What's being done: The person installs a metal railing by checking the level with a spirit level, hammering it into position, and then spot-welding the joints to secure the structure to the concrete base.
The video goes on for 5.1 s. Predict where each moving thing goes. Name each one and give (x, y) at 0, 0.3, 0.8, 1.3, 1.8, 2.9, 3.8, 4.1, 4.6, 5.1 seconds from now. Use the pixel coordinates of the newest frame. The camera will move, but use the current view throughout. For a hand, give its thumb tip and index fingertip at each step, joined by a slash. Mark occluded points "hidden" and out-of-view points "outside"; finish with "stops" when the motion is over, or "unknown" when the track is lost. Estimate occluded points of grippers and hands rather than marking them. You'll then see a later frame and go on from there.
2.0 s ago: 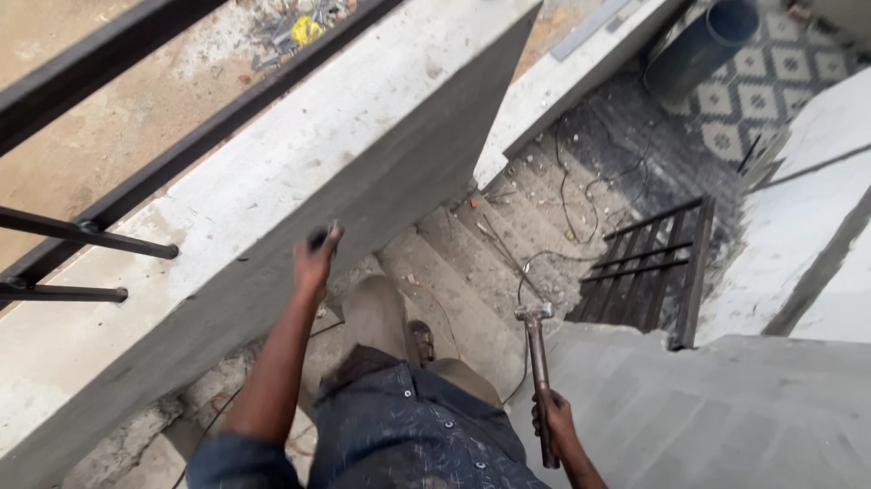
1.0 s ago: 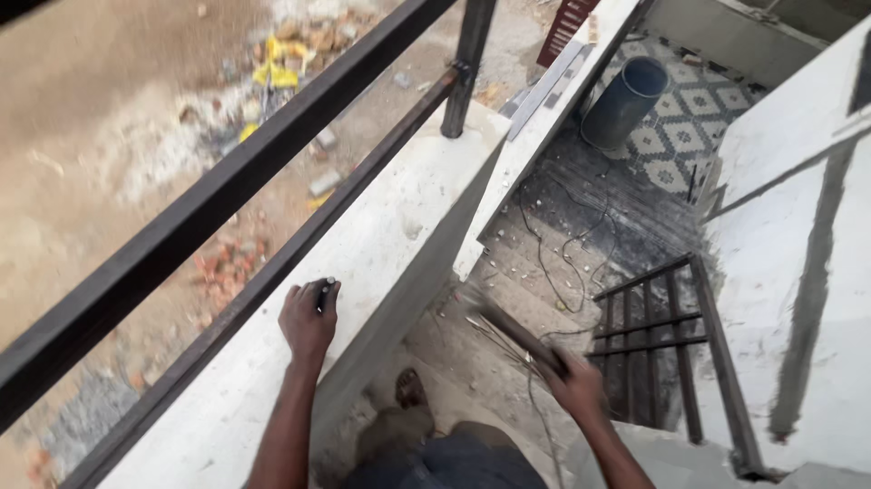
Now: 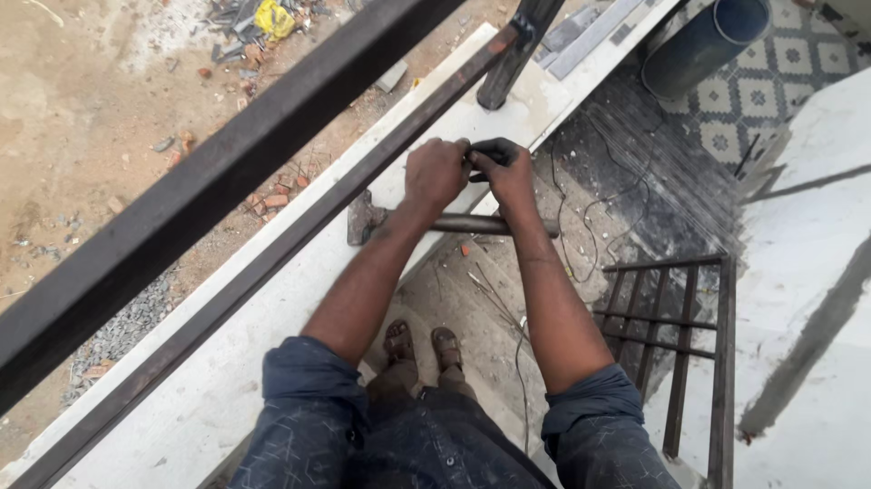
metal-handled hammer: (438, 221) (438, 221) (438, 221) (438, 221) (438, 221) (503, 341) (557, 153) (559, 153) (553, 192) (554, 179)
bunch of steel nails: (464, 155) hidden hidden hidden (432, 178) stops
left hand: (469, 159)/(466, 150) (463, 162)/(464, 153) (473, 171)/(467, 146) (484, 157)/(460, 125) (512, 109)/(472, 78) (513, 102)/(479, 78) (509, 99)/(478, 76) (491, 98)/(491, 96) (507, 98)/(487, 86) (514, 102)/(485, 71)
right hand: (472, 154)/(471, 146) (526, 97)/(536, 90) (519, 93)/(527, 87) (519, 93)/(531, 84) (518, 89)/(529, 88) (518, 365)/(525, 343) (549, 159)/(550, 149) (558, 169)/(557, 178) (554, 168)/(553, 162) (558, 161)/(568, 144)

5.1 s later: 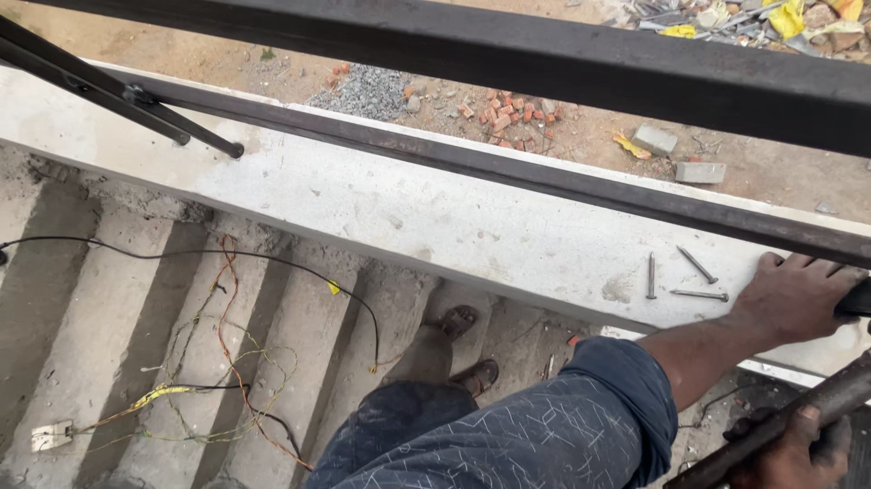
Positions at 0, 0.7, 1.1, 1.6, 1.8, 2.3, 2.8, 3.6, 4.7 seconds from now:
metal-handled hammer: (789, 421) (815, 413) (811, 417) (803, 414) (803, 419) (814, 423) (850, 413) (865, 426) outside
left hand: (849, 324)/(865, 272) (853, 324)/(868, 273) (851, 320)/(867, 272) (847, 315)/(866, 272) (848, 319)/(867, 277) (844, 294)/(861, 276) (855, 314)/(860, 268) (849, 320)/(855, 267) (843, 320)/(850, 266)
right hand: (812, 415)/(842, 418) (812, 416)/(836, 412) (809, 414)/(826, 409) (803, 410)/(805, 406) (805, 411)/(806, 408) (796, 417)/(775, 429) (815, 409)/(845, 407) (838, 413)/(845, 411) outside

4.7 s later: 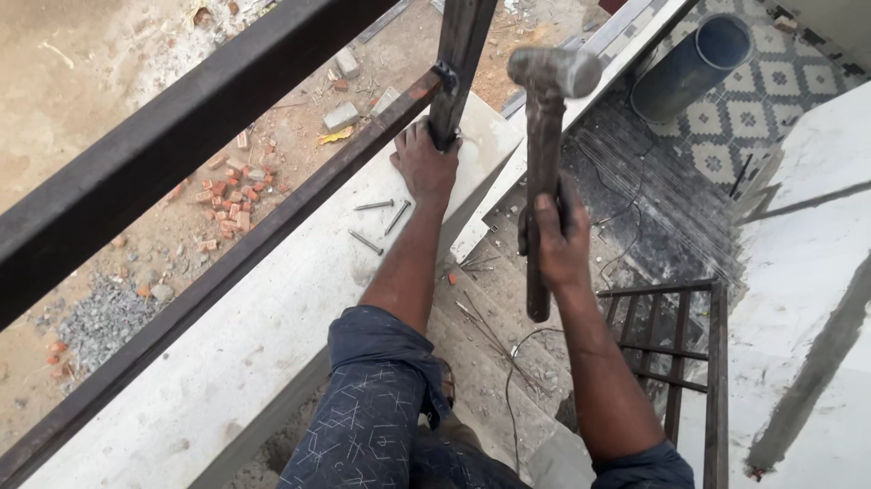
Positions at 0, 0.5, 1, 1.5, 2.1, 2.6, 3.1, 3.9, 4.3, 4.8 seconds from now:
metal-handled hammer: (543, 170) (553, 362) (541, 368) (529, 374) (524, 192) (491, 204) (503, 215) (514, 221) (547, 228) (790, 212)
yellow spirit level: hidden hidden hidden hidden (56, 151) (35, 156) (57, 170) (75, 173) (61, 168) (36, 164)
left hand: (461, 144)/(426, 119) (498, 159)/(487, 116) unknown
right hand: (539, 198)/(539, 174) (551, 359)/(553, 357) (533, 397)/(527, 405) (525, 378)/(531, 364) (520, 197)/(523, 184) (496, 197)/(500, 198) (494, 212)/(505, 198) (508, 217)/(518, 205) (523, 209)/(536, 187) (660, 216)/(671, 185)

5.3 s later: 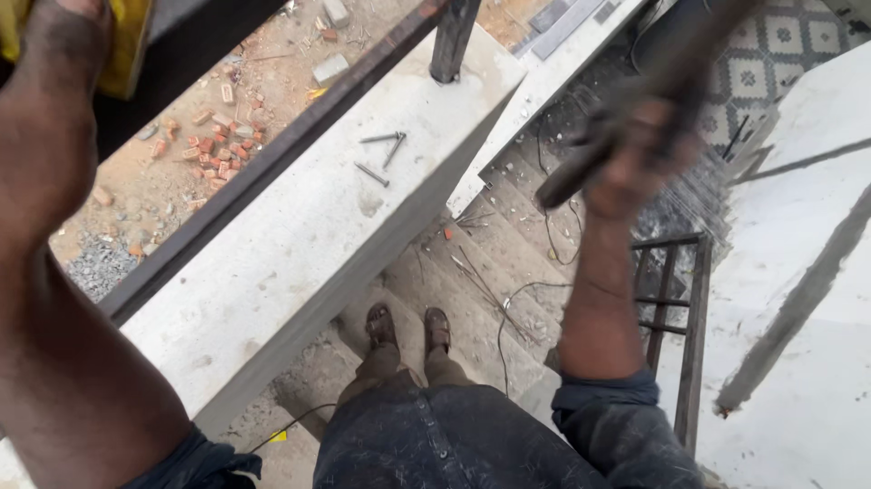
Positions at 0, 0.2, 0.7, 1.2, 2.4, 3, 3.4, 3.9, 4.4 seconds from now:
metal-handled hammer: (667, 82) (521, 162) (718, 92) (491, 173) hidden (373, 233) (327, 233) stops
yellow spirit level: (95, 38) (111, 49) (99, 28) outside hidden outside (273, 278) (430, 221) outside
left hand: (96, 22)/(100, 39) (78, 42)/(79, 33) (82, 36)/outside (106, 15)/outside unknown
right hand: (621, 118)/(615, 104) (520, 140)/(536, 115) (578, 128)/(586, 102) (481, 182)/(486, 176) unknown

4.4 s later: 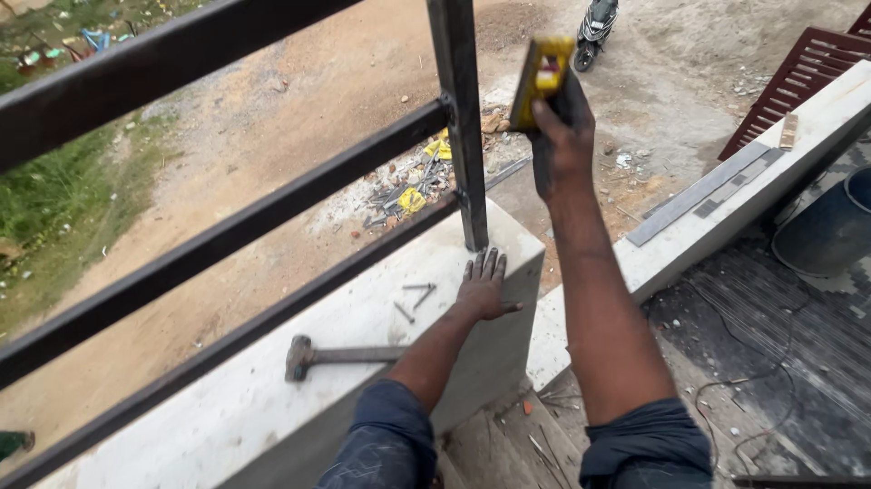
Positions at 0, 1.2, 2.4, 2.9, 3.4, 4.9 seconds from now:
yellow spirit level: (542, 84) outside outside outside stops
left hand: (523, 303)/(499, 254) (510, 282)/(506, 251) stops
right hand: (535, 106)/(557, 67) (475, 10)/outside (471, 10)/outside (471, 9)/outside (472, 10)/outside (475, 14)/outside

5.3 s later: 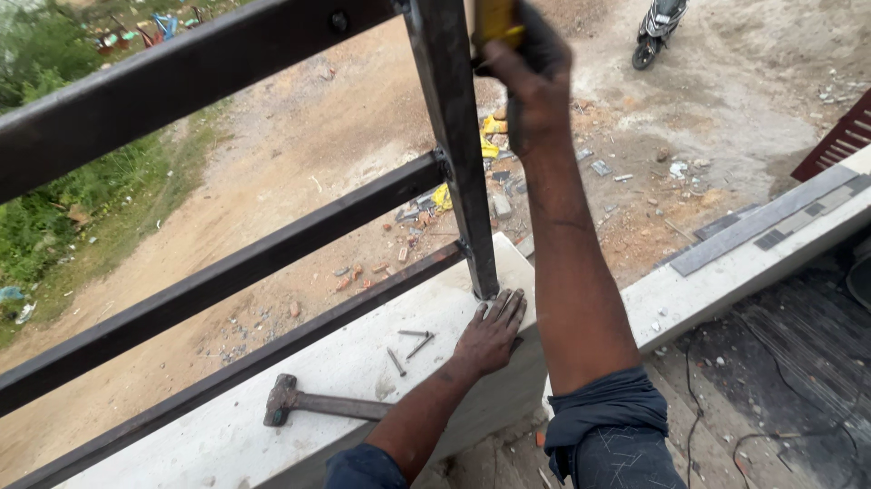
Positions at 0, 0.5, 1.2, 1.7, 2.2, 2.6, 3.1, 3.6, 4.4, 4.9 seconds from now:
yellow spirit level: (497, 19) (566, 387) (498, 416) (418, 479) (546, 440) (585, 334) (556, 129) (491, 22) (480, 21) (515, 261)
left hand: (514, 340)/(522, 301) (535, 344)/(526, 302) (448, 478)/(441, 446) (400, 457)/(400, 455) (543, 485)/(534, 422) (497, 388)/(486, 312) (481, 369)/(483, 325) (479, 371)/(482, 327) (476, 371)/(480, 326) (480, 390)/(482, 341)
right hand: (494, 56)/(502, 7) (557, 404)/(559, 387) (486, 448)/(499, 418) outside (525, 485)/(546, 460) (560, 391)/(592, 361) (550, 150)/(591, 102) (484, 54)/(504, 9) (475, 61)/(495, 4) (500, 264)/(522, 218)

